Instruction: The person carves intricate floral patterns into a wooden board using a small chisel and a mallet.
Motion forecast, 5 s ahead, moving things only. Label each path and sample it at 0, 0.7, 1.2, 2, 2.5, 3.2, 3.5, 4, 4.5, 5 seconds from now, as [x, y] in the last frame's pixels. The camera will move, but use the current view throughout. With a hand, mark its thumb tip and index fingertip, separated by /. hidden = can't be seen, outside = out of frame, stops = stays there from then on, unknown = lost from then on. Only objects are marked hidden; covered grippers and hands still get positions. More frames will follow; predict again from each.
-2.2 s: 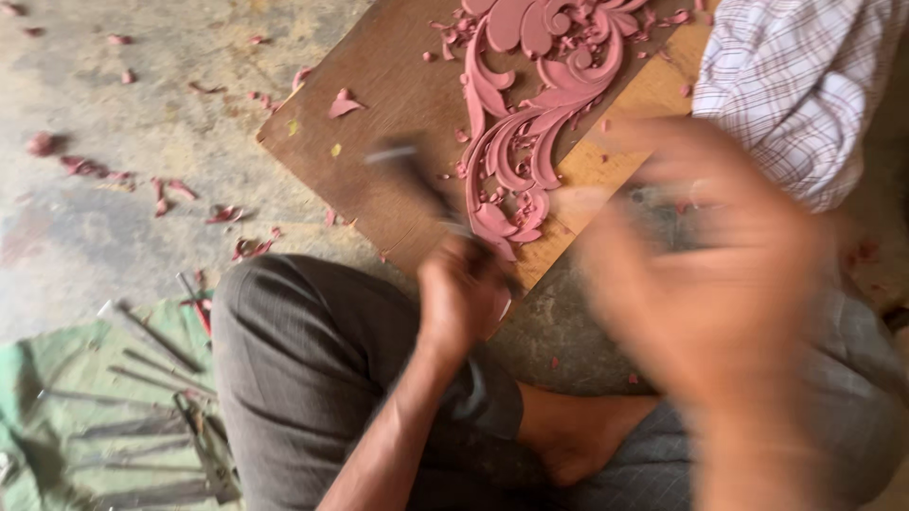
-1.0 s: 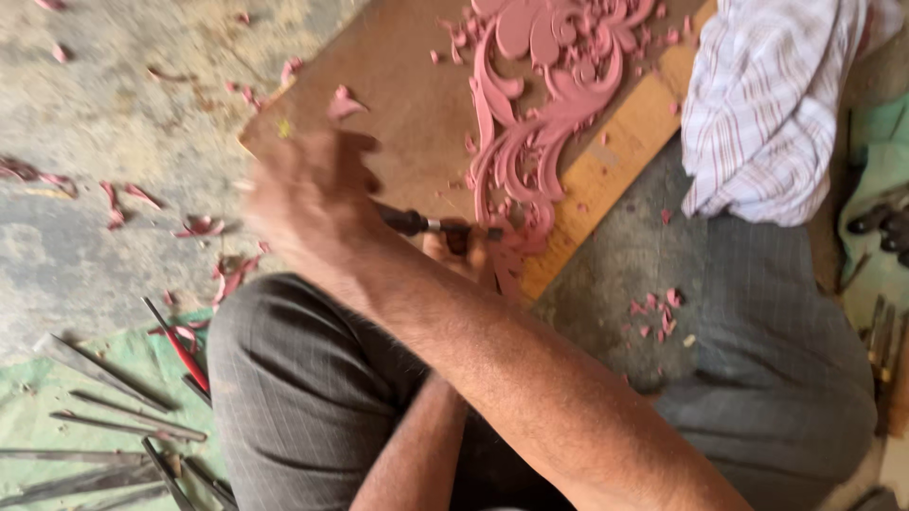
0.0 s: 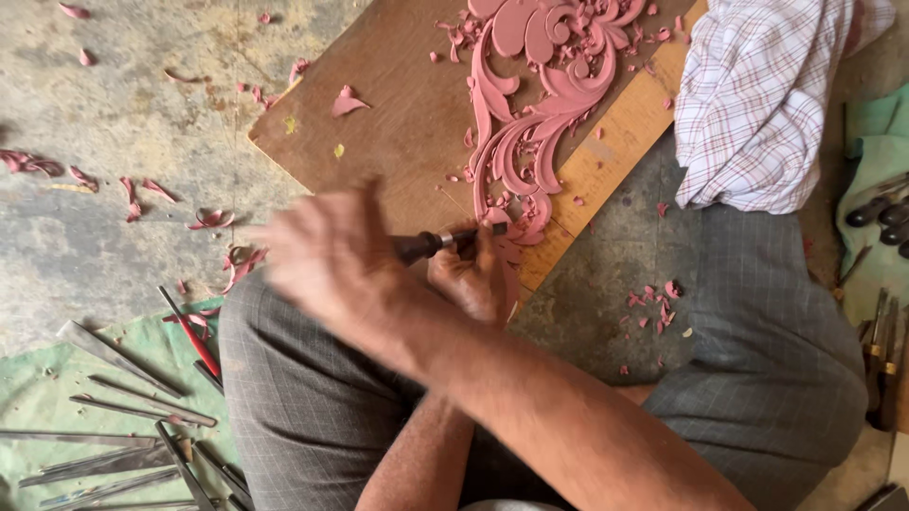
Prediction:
curved gouge with dark handle and silver ferrule: [438, 243] [441, 248] [443, 256] [464, 256] [621, 302] [887, 382] [880, 446] [806, 349] hidden hidden
left hand: [486, 227]/[482, 227] [484, 230]/[477, 228] [483, 230]/[477, 235] [487, 245]/[479, 244] [603, 341]/[597, 327] [797, 420]/[779, 402] outside outside [621, 438]/[599, 437] [474, 265]/[425, 235]
right hand: [297, 246]/[318, 240] [301, 276]/[315, 279] [277, 303]/[265, 302] [354, 295]/[334, 287] [615, 395]/[619, 373] [884, 418]/[866, 382] [863, 445]/[869, 446] [767, 333]/[777, 335] [716, 300]/[727, 288] [638, 314]/[639, 282]

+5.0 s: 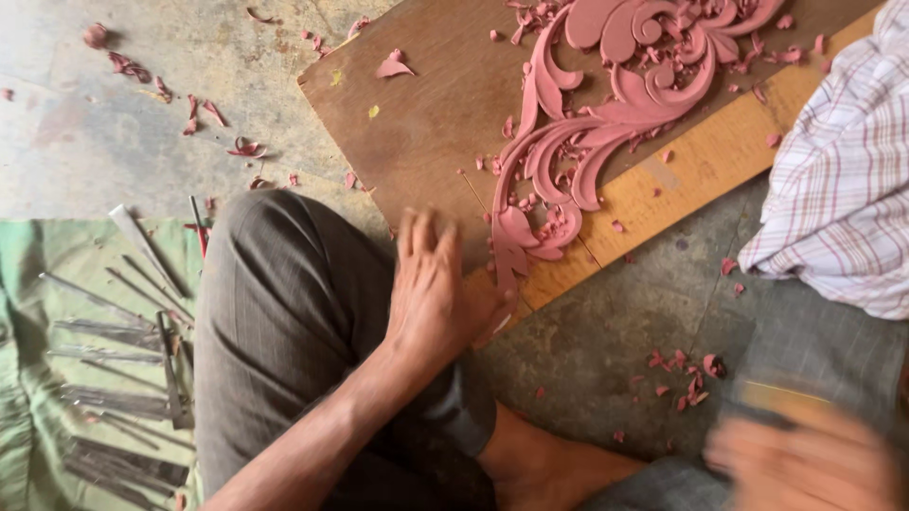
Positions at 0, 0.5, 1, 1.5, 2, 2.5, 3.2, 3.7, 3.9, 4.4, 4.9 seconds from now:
flat chisel with dark handle and brass ferrule: [767, 402] [581, 321] [585, 321] [582, 314] [574, 306] [579, 312] [567, 299] [578, 312] [577, 313] [561, 286] [571, 306]
left hand: [503, 291]/[465, 243] [548, 264]/[424, 185] [547, 261]/[424, 184] [543, 257]/[423, 183] [539, 250]/[424, 182] [543, 259]/[425, 182] [537, 244]/[424, 181] [540, 256]/[422, 183] [544, 257]/[422, 183] [535, 236]/[420, 177] [542, 252]/[424, 179]
right hand: [681, 418]/[700, 382] [590, 355]/[591, 312] [597, 361]/[592, 323] [595, 347]/[590, 311] [583, 339]/[583, 306] [590, 345]/[592, 311] [576, 331]/[576, 300] [589, 343]/[590, 312] [585, 347]/[590, 314] [568, 318]/[571, 290] [578, 337]/[580, 306]

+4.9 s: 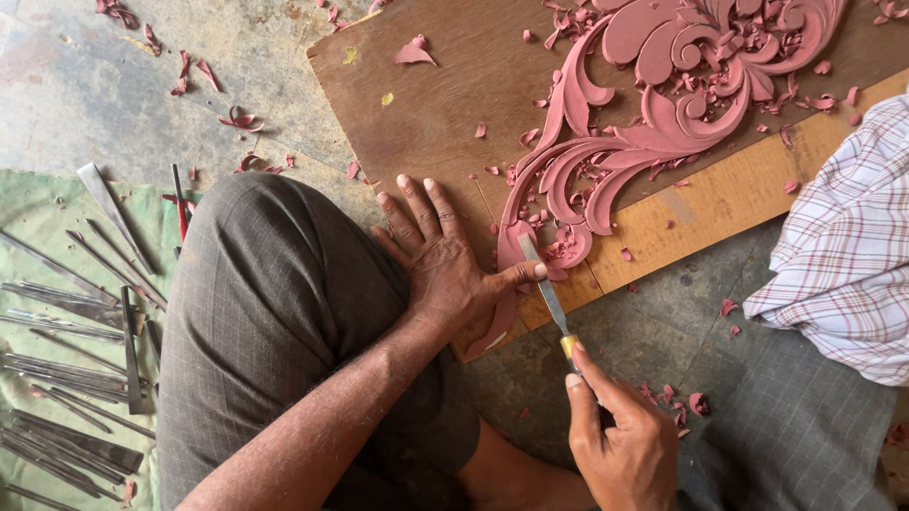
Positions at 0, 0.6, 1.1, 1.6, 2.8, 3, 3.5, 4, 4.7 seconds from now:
flat chisel with dark handle and brass ferrule: [570, 342] [560, 336] [560, 334] [561, 338] [558, 345] [552, 345] [545, 331] [551, 330] [560, 320]
left hand: [543, 279]/[425, 187] [537, 271]/[425, 186] [540, 267]/[425, 186] [539, 270]/[423, 185] [507, 249]/[390, 188] [534, 274]/[398, 192] [532, 264]/[398, 191] stops
right hand: [573, 377]/[578, 343] [563, 368]/[569, 336] [564, 369]/[570, 338] [564, 369]/[572, 339] [561, 380]/[567, 345] [555, 379]/[560, 343] [546, 367]/[555, 333] [550, 363]/[557, 332] [566, 351]/[571, 321]

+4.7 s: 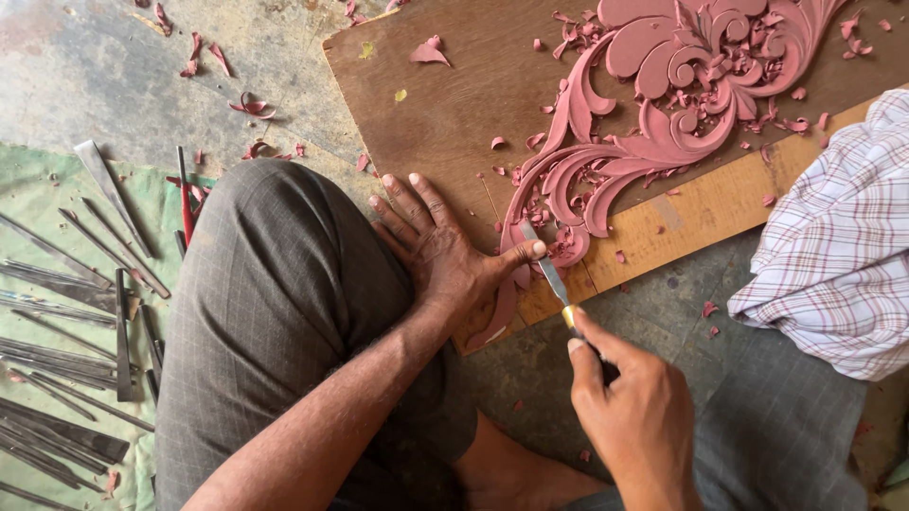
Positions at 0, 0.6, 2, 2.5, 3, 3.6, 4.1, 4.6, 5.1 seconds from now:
flat chisel with dark handle and brass ferrule: [571, 314] [640, 294] [549, 299] [561, 339] [463, 197] [469, 190] hidden hidden hidden
left hand: [542, 255]/[411, 181] [537, 278]/[413, 181] [508, 358]/[519, 328] [522, 385]/[535, 369] [531, 237]/[515, 232] [525, 230]/[518, 198] [548, 237]/[531, 215] [560, 246]/[537, 238] [563, 254]/[542, 238]
right hand: [577, 343]/[580, 316] [642, 343]/[653, 298] [664, 338]/[695, 271] [734, 422]/[807, 365] [282, 45]/[296, 31] [315, 142]/[390, 175] [316, 142]/[381, 168] [348, 153]/[355, 157] [356, 147]/[367, 149]

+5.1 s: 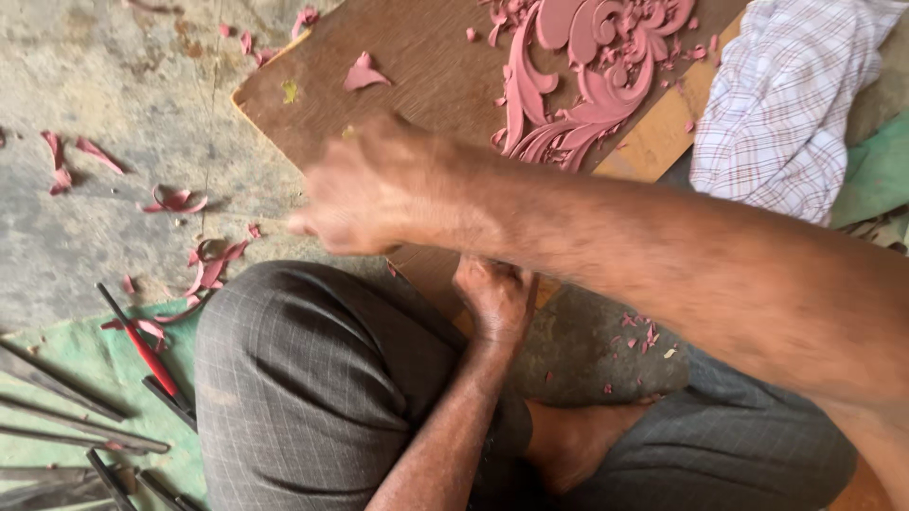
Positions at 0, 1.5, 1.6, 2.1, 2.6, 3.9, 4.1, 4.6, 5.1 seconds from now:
left hand: [528, 239]/[503, 231] [511, 229]/[489, 208] [510, 231]/[485, 203] [515, 229]/[494, 218] [496, 229]/[477, 198] [503, 232]/[494, 206] [520, 228]/[498, 213] [521, 226]/[504, 224] [522, 234]/[506, 232]
right hand: [303, 216]/[300, 209] [236, 204]/[312, 217] [222, 196]/[313, 219] [257, 211]/[335, 202] [155, 212]/[284, 185] [248, 206]/[349, 218] [272, 224]/[362, 211] [295, 219]/[322, 211] [295, 209]/[343, 198]

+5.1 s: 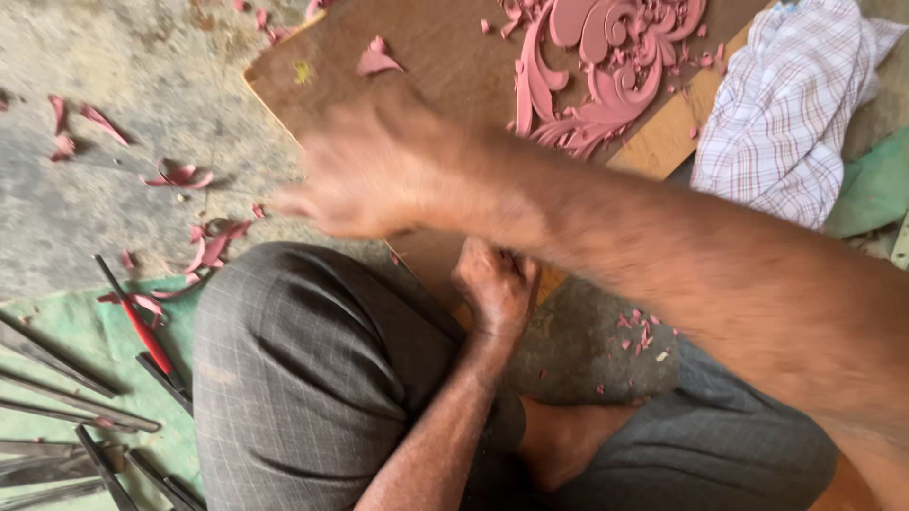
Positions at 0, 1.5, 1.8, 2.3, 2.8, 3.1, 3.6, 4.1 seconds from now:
flat chisel with dark handle and brass ferrule: hidden hidden hidden [632, 386] [613, 344] [610, 337] [595, 341] [608, 334]
left hand: [520, 234]/[505, 231] [517, 233]/[505, 228] [542, 234]/[519, 232] [609, 391]/[609, 371] [576, 320]/[575, 262] [586, 328]/[586, 288] [593, 357]/[586, 354] [575, 381]/[579, 355]
right hand: [301, 195]/[349, 188] [289, 210]/[388, 214] [371, 232]/[456, 216] [638, 393]/[644, 375] [621, 327]/[594, 334] [616, 320]/[597, 324] [596, 328]/[582, 335] [611, 316]/[592, 310]

